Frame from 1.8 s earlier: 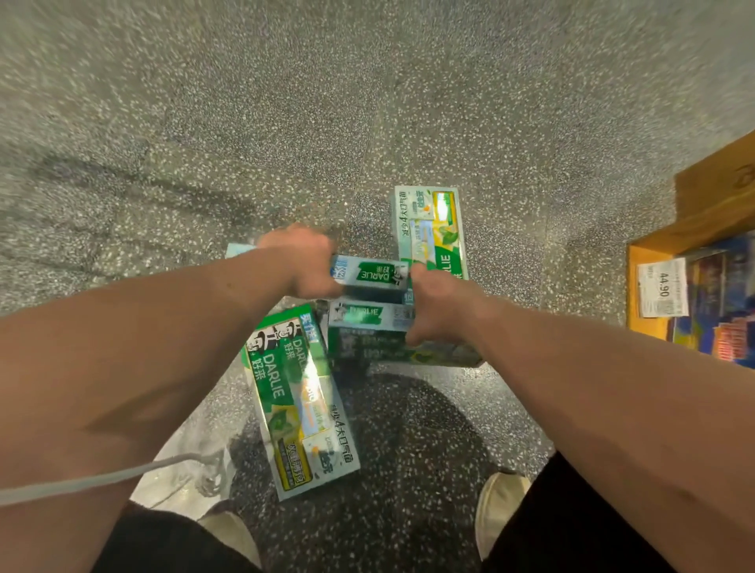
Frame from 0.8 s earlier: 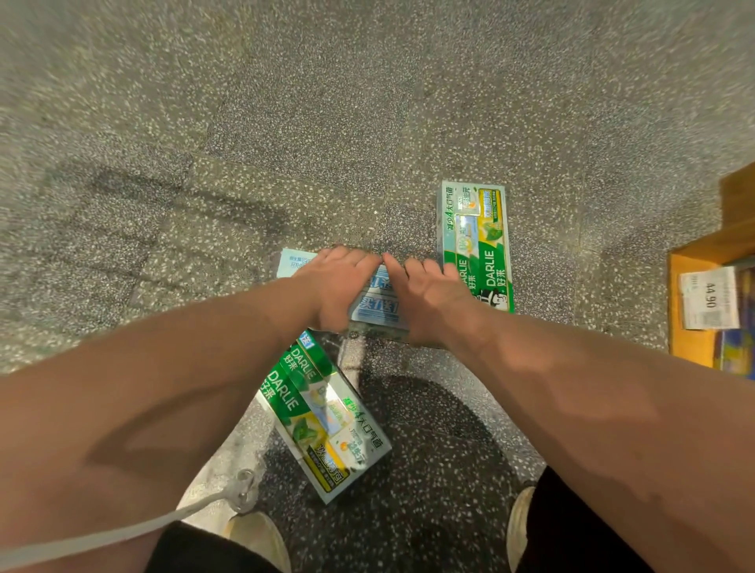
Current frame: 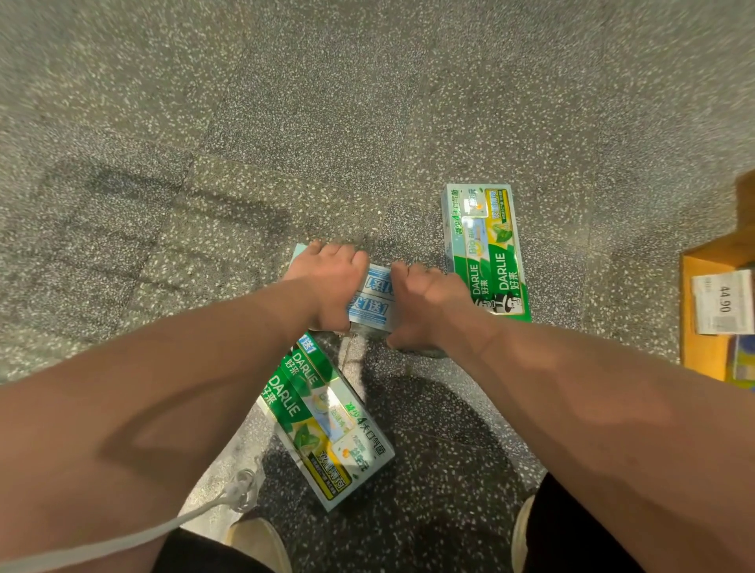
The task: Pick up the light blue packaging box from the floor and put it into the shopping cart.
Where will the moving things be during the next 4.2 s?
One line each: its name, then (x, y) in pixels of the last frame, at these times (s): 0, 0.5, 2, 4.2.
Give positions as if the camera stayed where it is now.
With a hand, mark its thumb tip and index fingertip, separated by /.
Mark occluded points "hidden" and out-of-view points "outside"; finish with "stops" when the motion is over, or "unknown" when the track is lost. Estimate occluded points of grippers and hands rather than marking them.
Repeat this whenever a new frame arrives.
pair of light blue toothpaste boxes: (373, 298) (355, 217) hidden hidden
left hand: (351, 322)/(359, 262) (297, 334)/(293, 151) unknown
right hand: (388, 331)/(402, 282) (419, 307)/(418, 116) unknown

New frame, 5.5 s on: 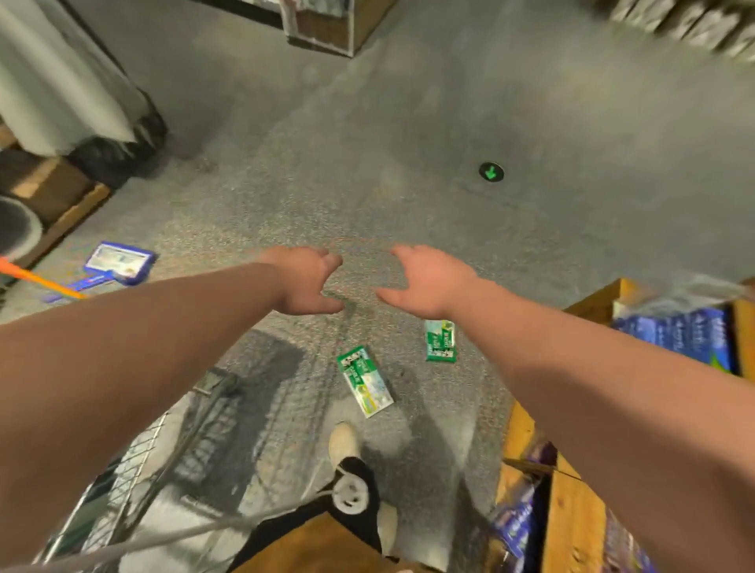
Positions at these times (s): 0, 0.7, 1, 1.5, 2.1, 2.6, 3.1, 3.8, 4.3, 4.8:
light blue and green Darlie toothpaste box: (365, 380) (365, 380) (365, 380) (371, 382) (376, 370) (392, 354) (393, 353) (390, 347) stops
light blue and green Darlie toothpaste box: (440, 338) (440, 338) (440, 338) (440, 338) (442, 329) (442, 331) (397, 327) (390, 337) (385, 334) (383, 334)
left hand: (346, 303)/(338, 259) (411, 308)/(392, 287) (387, 345)/(377, 329) (372, 381)/(383, 363) (369, 382)/(380, 358) (391, 360)/(396, 348) (394, 359)/(394, 332) (385, 353)/(383, 329) stops
right hand: (374, 293)/(395, 256) (411, 311)/(416, 291) (394, 339)/(399, 324) (387, 347)/(390, 332) (419, 345)/(427, 330) (434, 346)/(439, 325) (406, 345)/(400, 324) (392, 352)/(392, 339) (391, 346)/(387, 325) (393, 344)/(387, 327)

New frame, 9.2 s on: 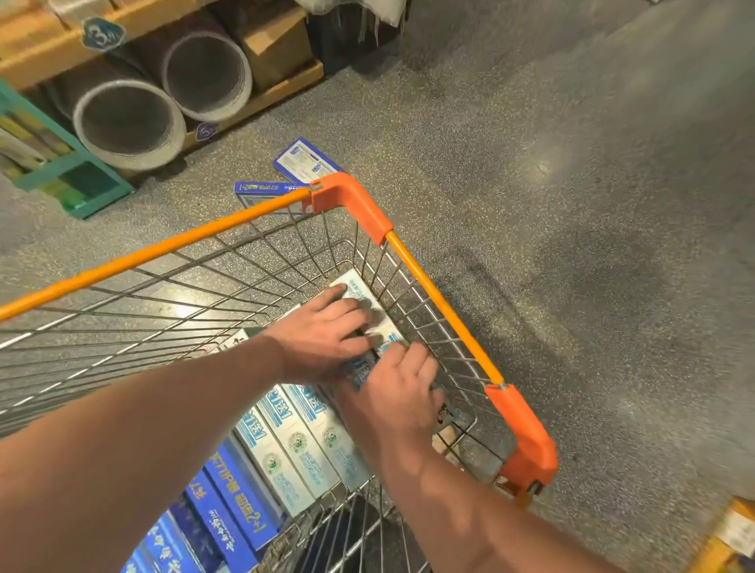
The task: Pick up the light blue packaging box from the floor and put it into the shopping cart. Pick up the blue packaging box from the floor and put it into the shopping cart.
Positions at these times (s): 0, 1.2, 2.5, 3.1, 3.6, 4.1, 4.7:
left hand: (345, 370)/(368, 337) (370, 352)/(389, 316) outside outside outside outside outside/(212, 36)
right hand: (346, 381)/(393, 357) (364, 381)/(404, 351) outside outside outside outside outside

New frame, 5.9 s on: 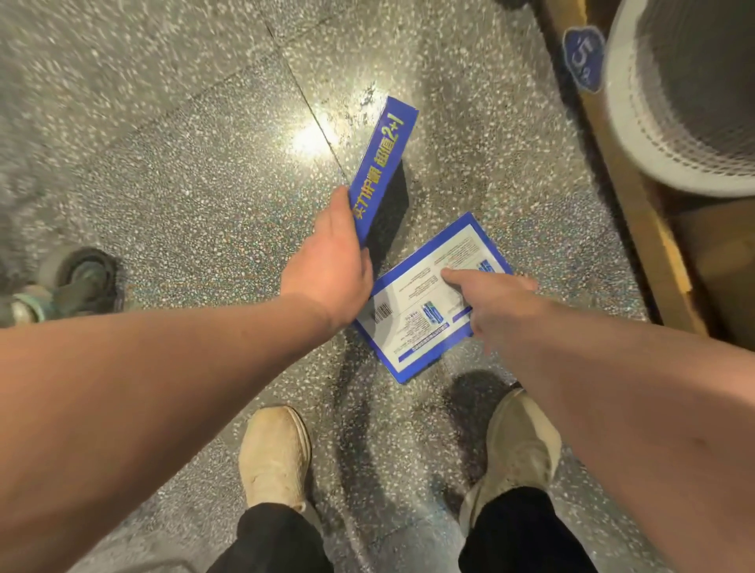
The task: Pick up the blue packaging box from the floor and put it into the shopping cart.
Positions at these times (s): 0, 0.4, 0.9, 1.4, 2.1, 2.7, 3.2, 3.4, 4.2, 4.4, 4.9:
dark blue toothpaste box: (375, 189) (389, 224) (371, 216) (366, 225) (313, 140) hidden hidden hidden hidden hidden hidden
dark blue toothpaste box with white back: (434, 295) (430, 283) (393, 248) (385, 253) (346, 262) hidden hidden hidden hidden hidden hidden
left hand: (366, 246)/(341, 185) (371, 270)/(364, 226) (396, 291)/(349, 216) (374, 284)/(339, 220) (266, 306)/(248, 145) unknown
right hand: (431, 270)/(500, 282) (457, 244)/(517, 237) (443, 178)/(465, 149) (413, 238)/(370, 189) (413, 249)/(380, 94) unknown

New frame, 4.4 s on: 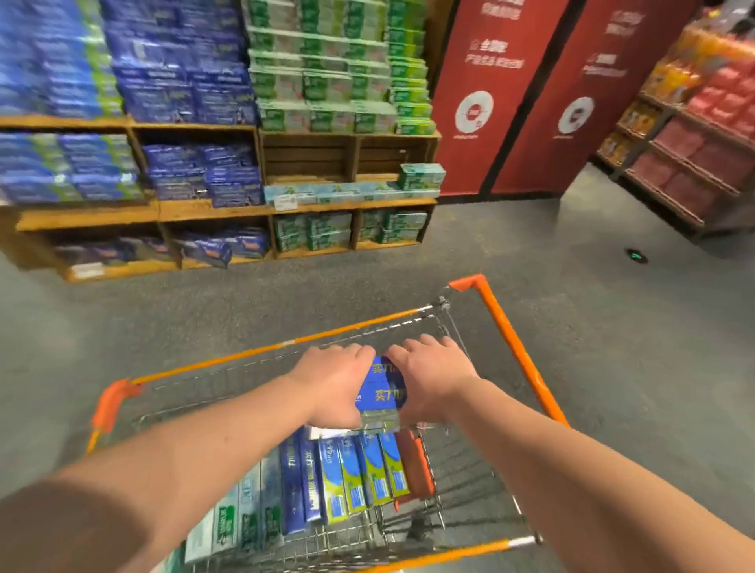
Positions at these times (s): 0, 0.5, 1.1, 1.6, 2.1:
dark blue toothpaste box: (380, 370) (264, 413) (240, 473) (257, 458) (261, 458)
dark blue toothpaste box with white back: (380, 398) (287, 420) (258, 469) (277, 456) (281, 458)
left hand: (353, 411)/(359, 370) (285, 453)/(255, 432) (272, 489)/(223, 494) (291, 471)/(236, 474) (297, 456)/(227, 467)
right hand: (399, 415)/(391, 362) (301, 415)/(263, 401) (265, 448)/(222, 468) (276, 438)/(229, 453) (291, 439)/(230, 450)

